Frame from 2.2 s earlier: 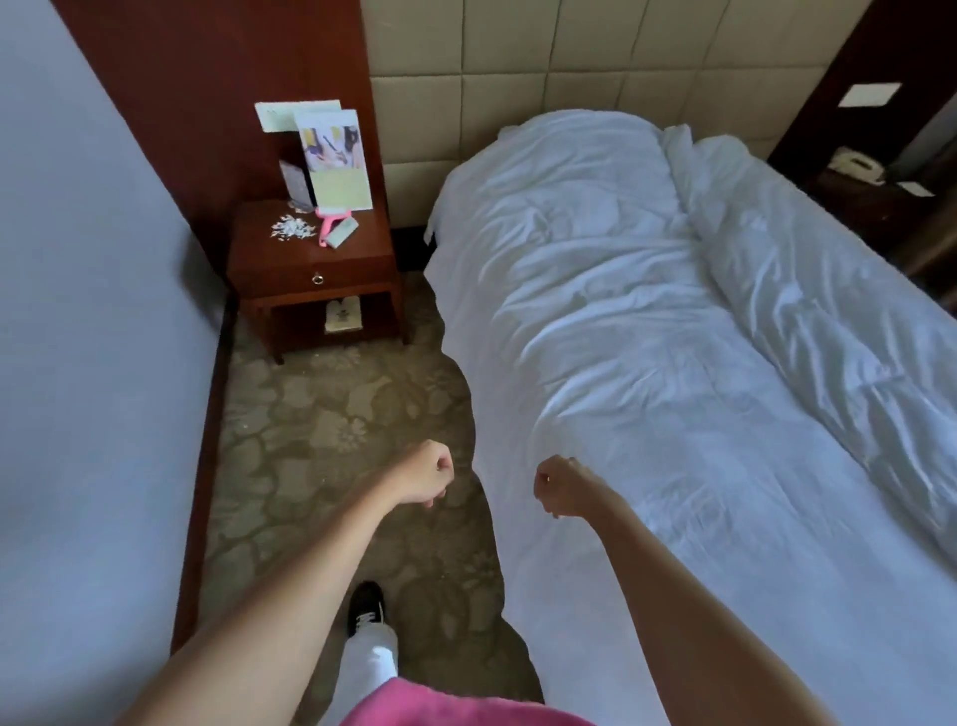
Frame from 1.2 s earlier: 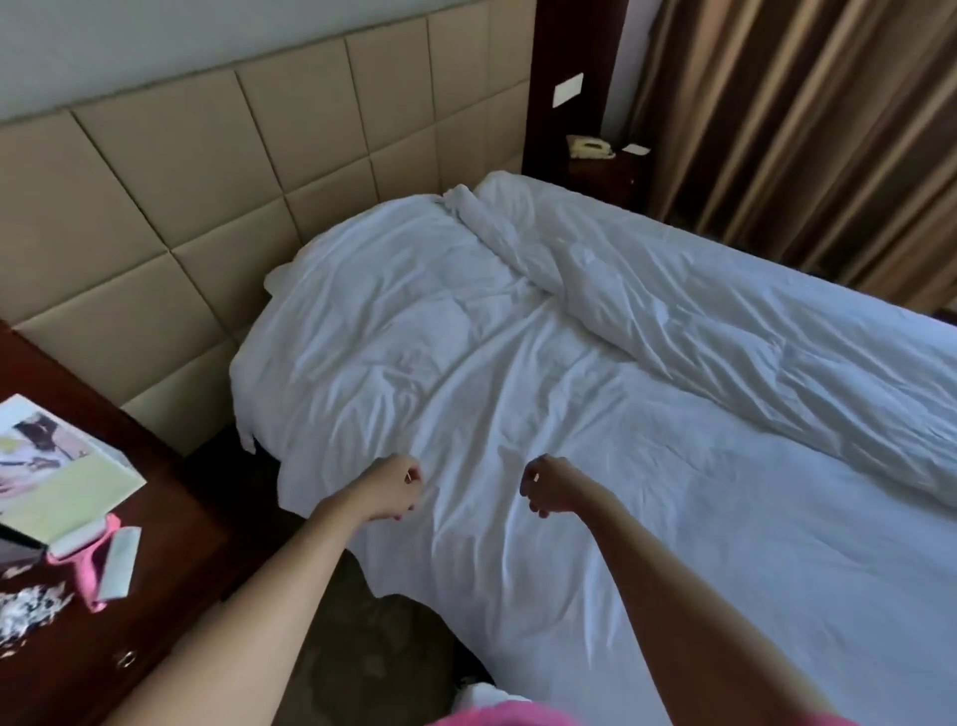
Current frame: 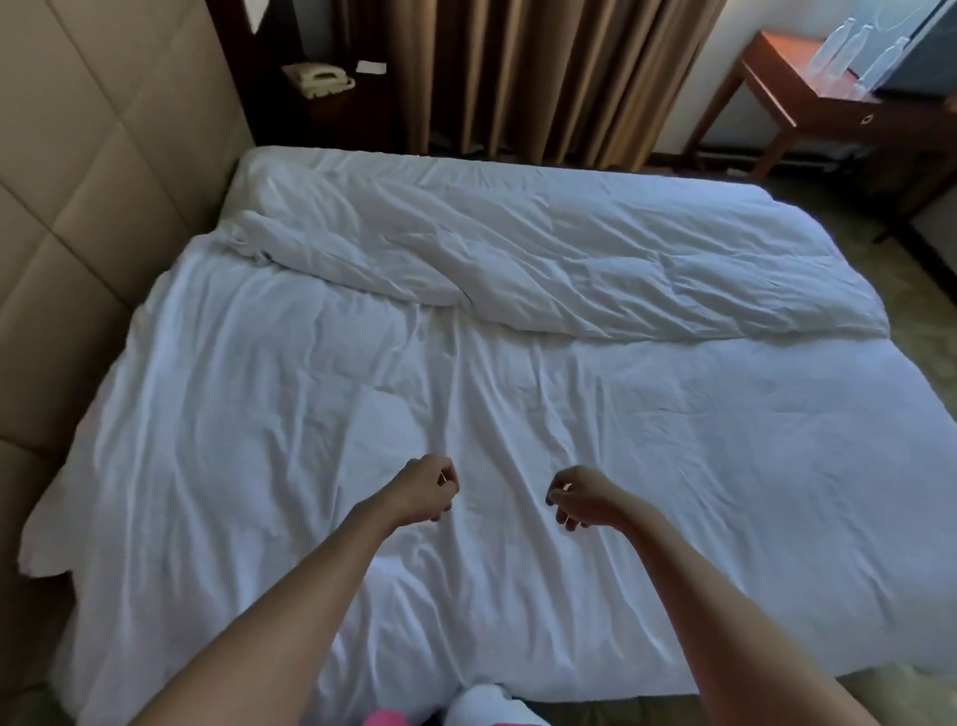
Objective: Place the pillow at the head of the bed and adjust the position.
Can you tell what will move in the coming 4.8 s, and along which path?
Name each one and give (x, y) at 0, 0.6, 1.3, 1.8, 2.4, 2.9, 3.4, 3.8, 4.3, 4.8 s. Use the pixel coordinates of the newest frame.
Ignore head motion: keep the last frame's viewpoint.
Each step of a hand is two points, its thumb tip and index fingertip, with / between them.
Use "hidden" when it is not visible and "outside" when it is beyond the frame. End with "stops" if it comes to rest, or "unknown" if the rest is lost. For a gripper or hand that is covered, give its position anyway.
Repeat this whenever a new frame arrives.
white duvet: (501, 412) (501, 412) (501, 412) (359, 297) (357, 323) (336, 303) (323, 298) (338, 334) (345, 368) (345, 368)
left hand: (442, 482)/(451, 493) (304, 355)/(306, 354) (285, 353)/(287, 328) (286, 357)/(288, 331) (279, 367)/(280, 345) (282, 365)/(276, 334) (284, 371)/(281, 345) (272, 385)/(262, 355) (242, 484)/(234, 459) (197, 671)/(108, 675)
right hand: (560, 496)/(552, 507) (354, 407)/(364, 388) (323, 281)/(341, 257) (310, 265)/(311, 264) (292, 324)/(302, 304) (265, 277)/(254, 238) (247, 223)/(248, 242) (251, 350)/(262, 327) (249, 477)/(278, 435) (289, 621)/(275, 522)

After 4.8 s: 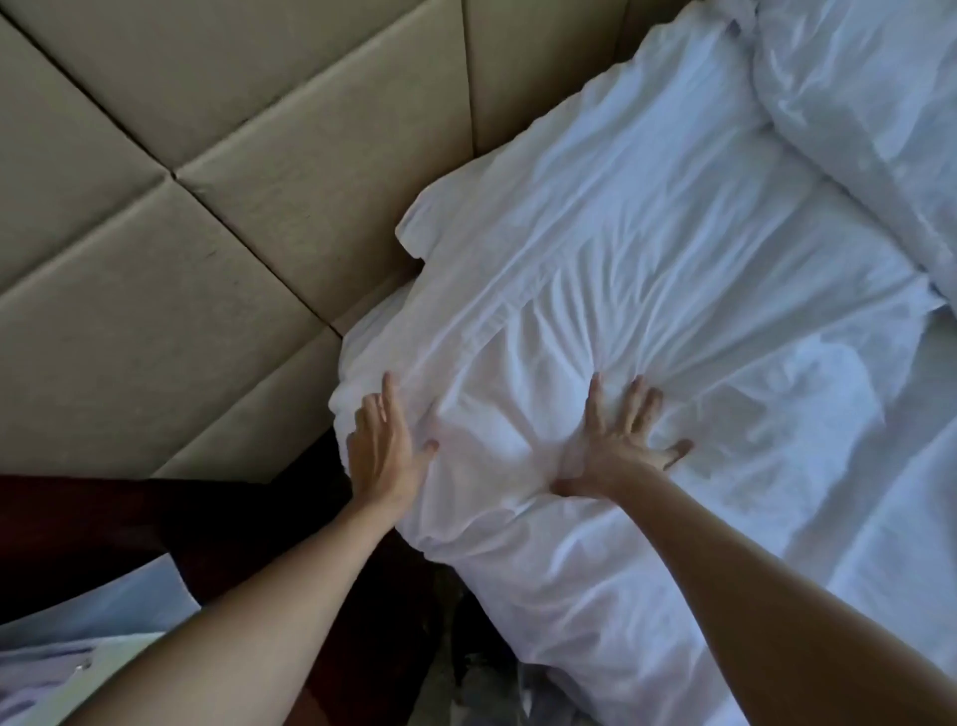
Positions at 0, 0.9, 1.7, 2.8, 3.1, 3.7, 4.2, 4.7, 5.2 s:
white duvet: (748, 314) (852, 529) outside hidden hidden hidden outside outside outside
left hand: (441, 444)/(388, 376) (544, 569)/(516, 455) outside unknown
right hand: (542, 486)/(605, 373) (515, 549)/(511, 569) outside unknown

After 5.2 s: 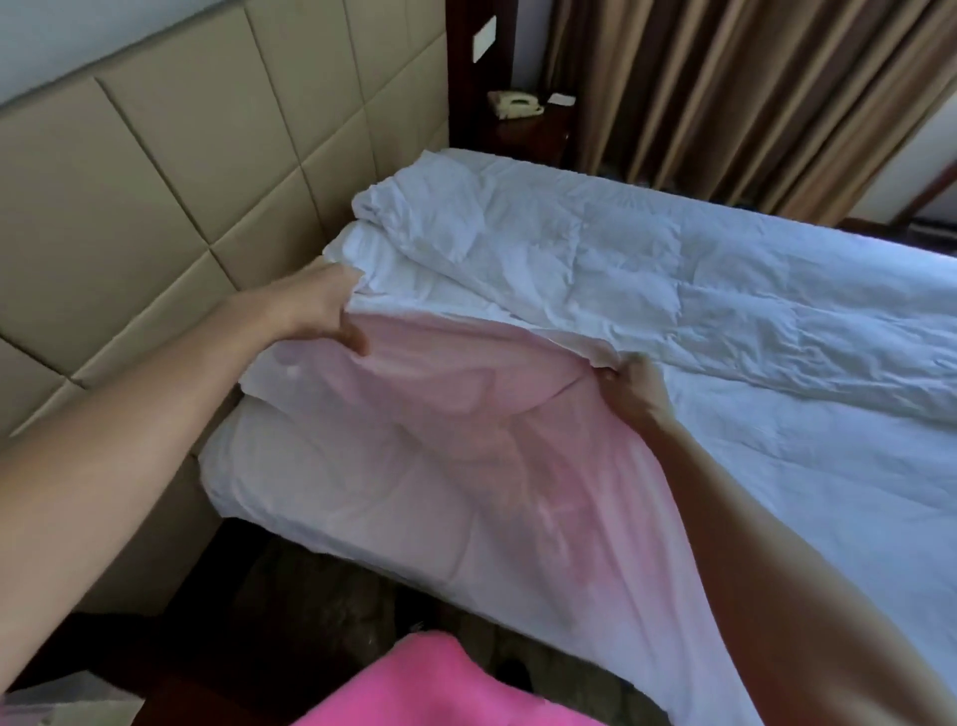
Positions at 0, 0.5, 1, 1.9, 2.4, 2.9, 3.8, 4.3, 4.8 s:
white duvet: (673, 374) (574, 292) (503, 176) (559, 148) (695, 380) stops
left hand: (378, 358)/(345, 315) (310, 108)/(318, 96) outside outside/(430, 6) (447, 91)/(439, 89) (365, 180)/(361, 187) (519, 423)/(513, 428) (752, 661)/(738, 666) outside
right hand: (605, 372)/(610, 390) (588, 179)/(592, 199) (597, 21)/(594, 39) (595, 66)/(595, 74) (594, 140)/(586, 149) (567, 197)/(565, 215) (817, 581)/(809, 597) outside outside

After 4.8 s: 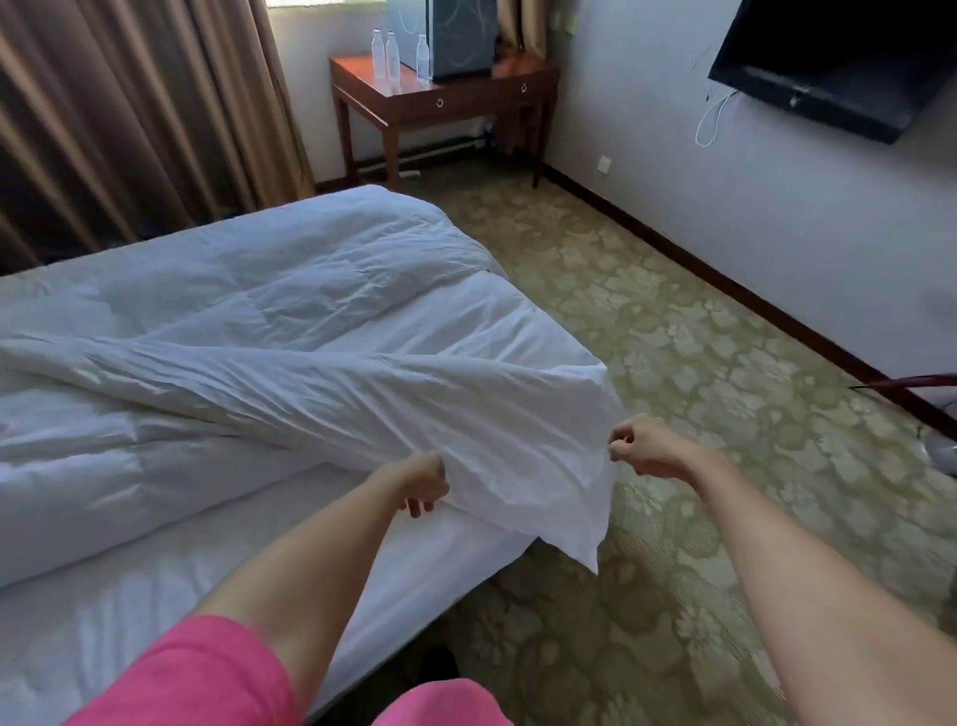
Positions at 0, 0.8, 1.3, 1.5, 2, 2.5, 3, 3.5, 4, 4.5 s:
white duvet: (284, 382) (284, 382) (284, 382) (284, 382) (284, 382) (284, 382) (474, 385) (516, 254) (540, 177) (548, 132)
left hand: (440, 484)/(436, 496) (526, 435)/(529, 441) (542, 314)/(545, 323) (545, 295)/(545, 306) (592, 374)/(596, 375) (593, 434)/(596, 432) (564, 463)/(560, 501) (596, 284)/(579, 300) (614, 190)/(594, 206) (590, 146)/(593, 146)
right hand: (619, 451)/(617, 465) (623, 328)/(622, 337) (649, 244)/(648, 254) (637, 237)/(633, 246) (585, 268)/(590, 275) (578, 360)/(559, 369) (567, 396)/(548, 400) (570, 286)/(572, 312) (580, 214)/(587, 209) (565, 131)/(576, 149)

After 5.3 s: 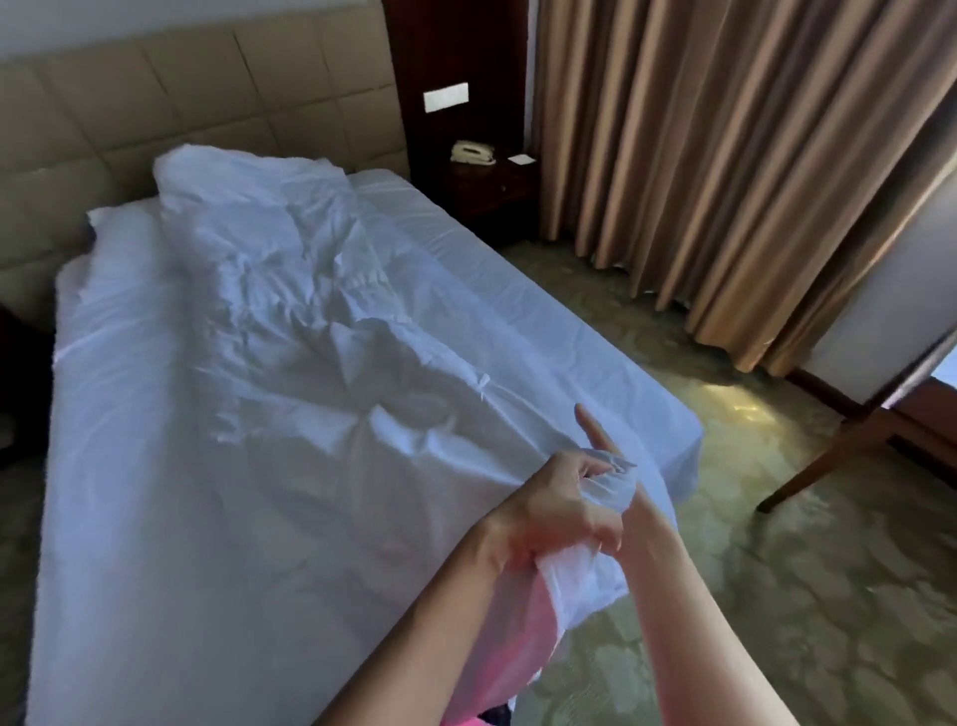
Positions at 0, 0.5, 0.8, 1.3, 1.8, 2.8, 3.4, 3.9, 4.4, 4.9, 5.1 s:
white duvet: (366, 382) (407, 393) (415, 378) (451, 411) (445, 395) (316, 438) stops
left hand: (610, 542)/(614, 519) (644, 507)/(643, 494) (747, 441)/(745, 456) (809, 558)/(832, 567) (753, 473)/(751, 471) (804, 443)/(802, 445) (759, 296)/(753, 303) (728, 219)/(725, 227) (603, 176)/(601, 182) (544, 172)/(547, 173) (531, 152)/(534, 156)

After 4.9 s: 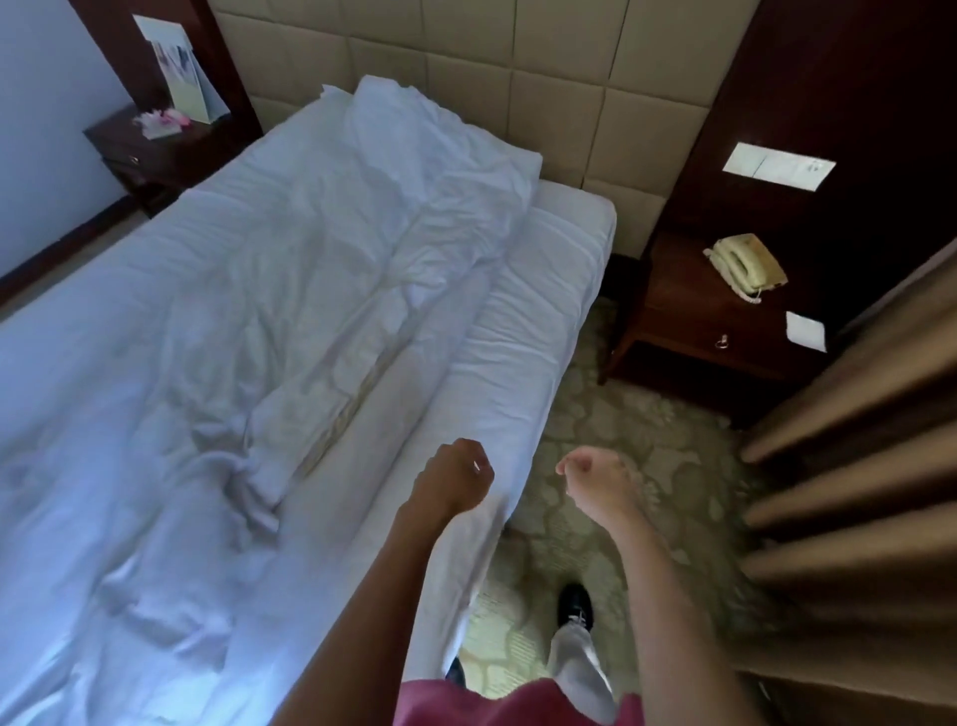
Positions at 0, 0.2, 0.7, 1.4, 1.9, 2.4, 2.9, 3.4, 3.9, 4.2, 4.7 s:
white duvet: (254, 412) (254, 412) (254, 412) (254, 412) (254, 412) (254, 412) (447, 183) (424, 211) (439, 160) (413, 182) (362, 202)
white pillow: hidden hidden (514, 165) (514, 165) (514, 165) (514, 165) (498, 131) (505, 184) (481, 205) (483, 229) (432, 262)
left hand: (484, 469)/(486, 477) (539, 409)/(539, 418) (590, 323)/(596, 327) (580, 189)/(585, 195) (506, 216)/(509, 219) (501, 244)/(470, 228) (502, 191)/(502, 184) (520, 198)/(505, 201) (474, 159)/(448, 160) (458, 175)/(450, 184) (381, 234)/(382, 233)
right hand: (572, 463)/(553, 472) (621, 400)/(605, 412) (651, 327)/(640, 334) (624, 202)/(616, 209) (527, 212)/(526, 216) (493, 190)/(509, 166) (517, 116)/(516, 118) (521, 154)/(532, 170) (499, 182)/(485, 176) (491, 154)/(483, 157) (394, 187)/(379, 159)

